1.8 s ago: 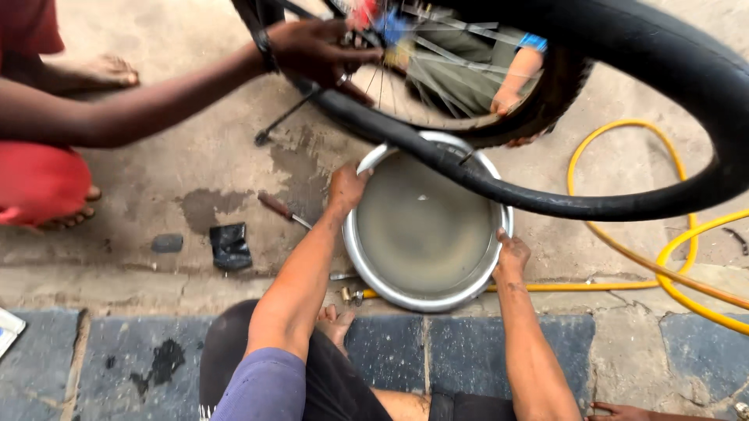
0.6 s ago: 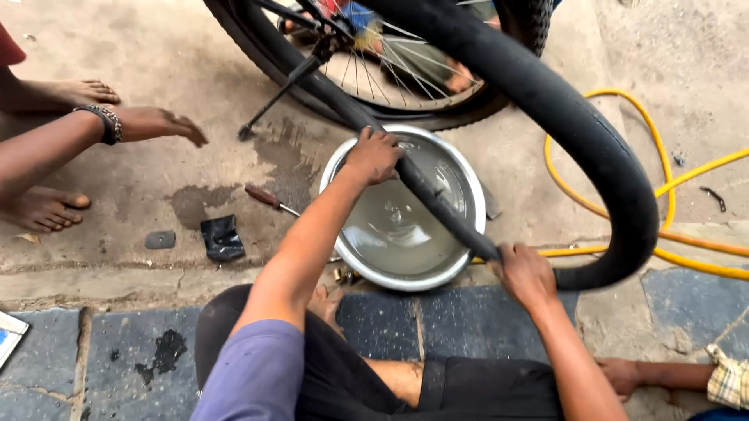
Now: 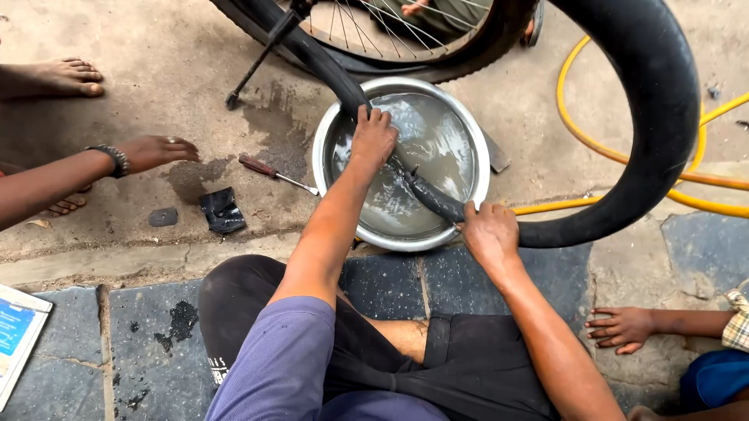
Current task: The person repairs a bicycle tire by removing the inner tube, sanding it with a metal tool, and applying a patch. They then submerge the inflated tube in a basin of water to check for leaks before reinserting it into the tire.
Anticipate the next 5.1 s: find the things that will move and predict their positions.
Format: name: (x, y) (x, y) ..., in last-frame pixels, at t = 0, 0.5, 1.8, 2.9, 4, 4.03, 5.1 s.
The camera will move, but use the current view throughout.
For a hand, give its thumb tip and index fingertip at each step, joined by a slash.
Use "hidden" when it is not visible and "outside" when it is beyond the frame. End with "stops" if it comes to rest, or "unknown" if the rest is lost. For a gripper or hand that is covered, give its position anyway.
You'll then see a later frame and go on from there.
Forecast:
black bicycle inner tube: (445, 206) (449, 204) (474, 197) (478, 185) (442, 224) (442, 224) (404, 225)
yellow air hose: (685, 181) (685, 181) (685, 181) (739, 247) (738, 256) (740, 253) (619, 169)
left hand: (386, 138)/(388, 135) (387, 138)/(389, 134) (391, 135)/(391, 133) (418, 150)/(404, 142) (383, 171)/(387, 164) (377, 172)/(380, 167) (377, 171)/(379, 161)
right hand: (457, 228)/(471, 205) (461, 228)/(472, 201) (463, 233)/(460, 213) (370, 298)/(369, 271) (422, 264)/(429, 248) (424, 263)/(432, 247) (407, 143)/(414, 149)

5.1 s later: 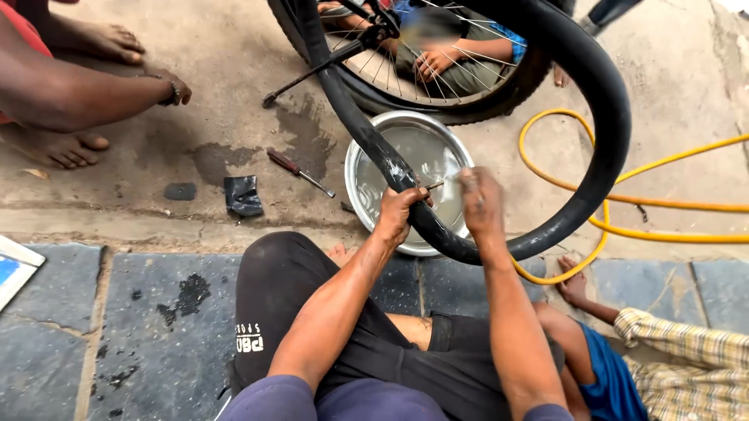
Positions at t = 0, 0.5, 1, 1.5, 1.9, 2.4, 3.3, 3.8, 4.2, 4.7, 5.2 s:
black bicycle inner tube: (445, 240) (437, 234) (435, 234) (432, 229) (430, 249) (559, 108) (451, 182) (449, 184) (447, 185) (439, 186) (437, 180)
yellow air hose: (609, 216) (598, 198) (612, 202) (631, 231) (622, 232) stops
left hand: (422, 189)/(421, 182) (418, 186)/(417, 180) (416, 192)/(415, 186) (408, 193)/(406, 199) (404, 201)/(374, 195) (529, 107)/(560, 60) (420, 138)/(412, 137) (415, 145)/(408, 142) (415, 145)/(413, 140) (408, 145)/(409, 140) (404, 153)/(405, 150)
right hand: (468, 166)/(465, 174) (436, 163)/(431, 180) (430, 172)/(428, 190) (398, 286)/(405, 274) (599, 180)/(654, 160) (545, 231)/(576, 220) (497, 247)/(503, 225) (491, 239)/(491, 220) (480, 237)/(479, 219) (464, 237)/(466, 218) (467, 237)/(468, 214)

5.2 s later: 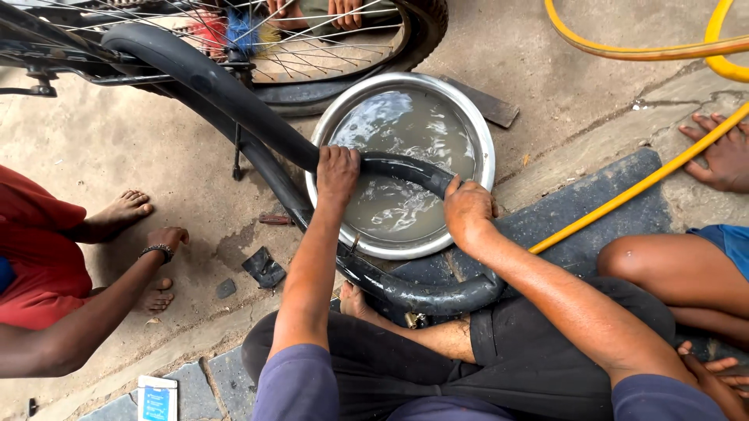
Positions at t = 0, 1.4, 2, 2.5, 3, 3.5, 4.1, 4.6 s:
black bicycle inner tube: (398, 166) (396, 176) (392, 171) (385, 175) (388, 175) (385, 175) (385, 176) (384, 169)
left hand: (349, 163)/(349, 158) (350, 175)/(349, 170) stops
right hand: (467, 207)/(458, 175) (461, 213)/(454, 179) (452, 203)/(452, 175) (441, 204)/(424, 184) stops

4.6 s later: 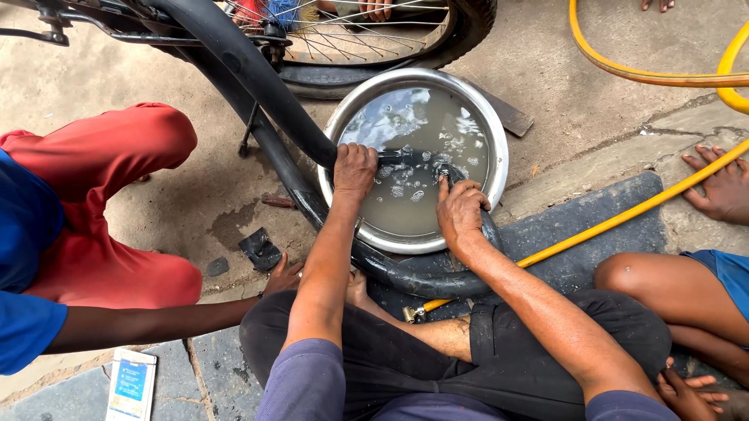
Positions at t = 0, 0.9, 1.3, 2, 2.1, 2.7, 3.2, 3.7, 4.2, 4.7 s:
right hand: (456, 198)/(444, 176) (454, 213)/(441, 190) (449, 209)/(440, 187) (480, 228)/(485, 200) (470, 221)/(484, 200) (447, 180)/(465, 159) (483, 179)/(487, 149) (480, 176)/(479, 150) (484, 175)/(480, 149) (481, 174)/(489, 157)

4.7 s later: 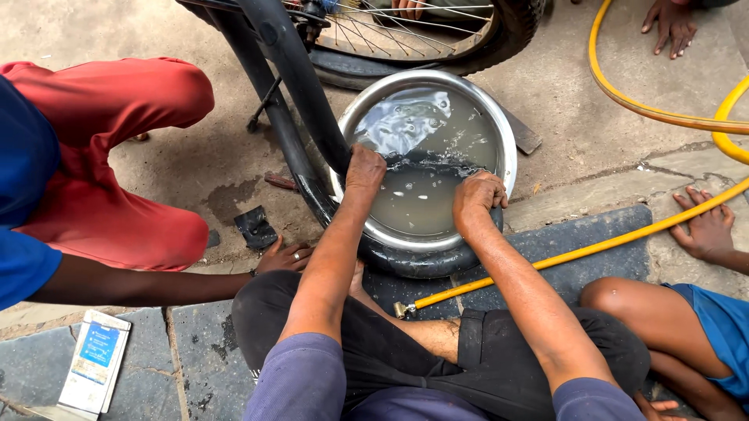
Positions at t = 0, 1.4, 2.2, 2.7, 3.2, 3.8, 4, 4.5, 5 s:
black bicycle inner tube: (419, 161) (417, 161) (415, 160) (414, 160) (415, 154) (416, 159) (418, 153) (416, 159) (425, 243)
left hand: (373, 163)/(370, 159) (380, 169)/(375, 165) (380, 169)/(379, 167) (380, 169)/(378, 166) (380, 165)/(378, 162) (379, 168)/(377, 163) (380, 167)/(376, 163) (374, 161)/(371, 154) (359, 186)/(361, 175)
right hand: (486, 194)/(496, 179) (478, 192)/(482, 159) (477, 185)/(482, 157) (475, 187)/(478, 155) (472, 178)/(479, 148) (475, 183)/(482, 152) (476, 175)/(488, 149) (473, 198)/(499, 173) (506, 199)/(541, 190)

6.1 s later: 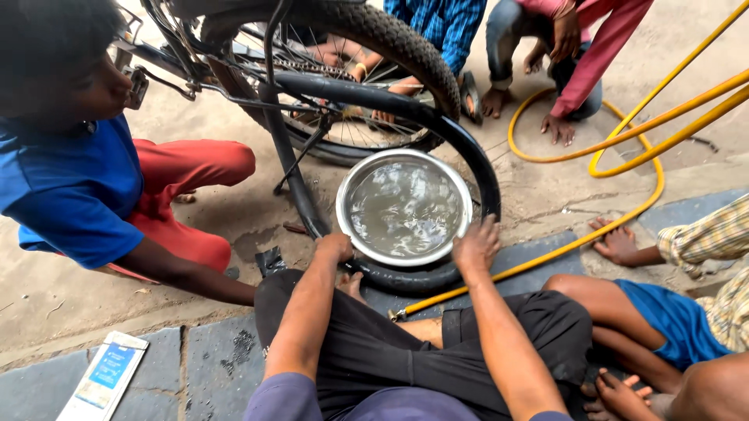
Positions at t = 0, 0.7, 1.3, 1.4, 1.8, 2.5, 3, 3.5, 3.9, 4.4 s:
round steel basin: (404, 207) (404, 207) (404, 207) (404, 207) (404, 207) (415, 198) (425, 187) (426, 193) (420, 188) (416, 196)
black bicycle inner tube: (398, 281) (378, 282) (411, 250) (414, 247) (416, 260) (423, 277) (443, 271) (437, 273) (440, 274) (431, 275)
left hand: (349, 256)/(346, 250) (358, 260)/(342, 246) (365, 232)/(359, 217) (373, 239)/(366, 212) (378, 255)/(370, 209) (366, 229)/(369, 224) (383, 220)/(385, 218) (392, 220)/(391, 217) (387, 224)/(386, 220) (382, 237)/(378, 228)
right hand: (456, 235)/(480, 218) (403, 297)/(407, 268) (436, 269)/(438, 245) (444, 264)/(447, 243) (444, 275)/(445, 253) (444, 269)/(451, 259) (457, 264)/(461, 256) (456, 270)/(459, 266) (457, 263)/(457, 259) (451, 268)/(453, 264)

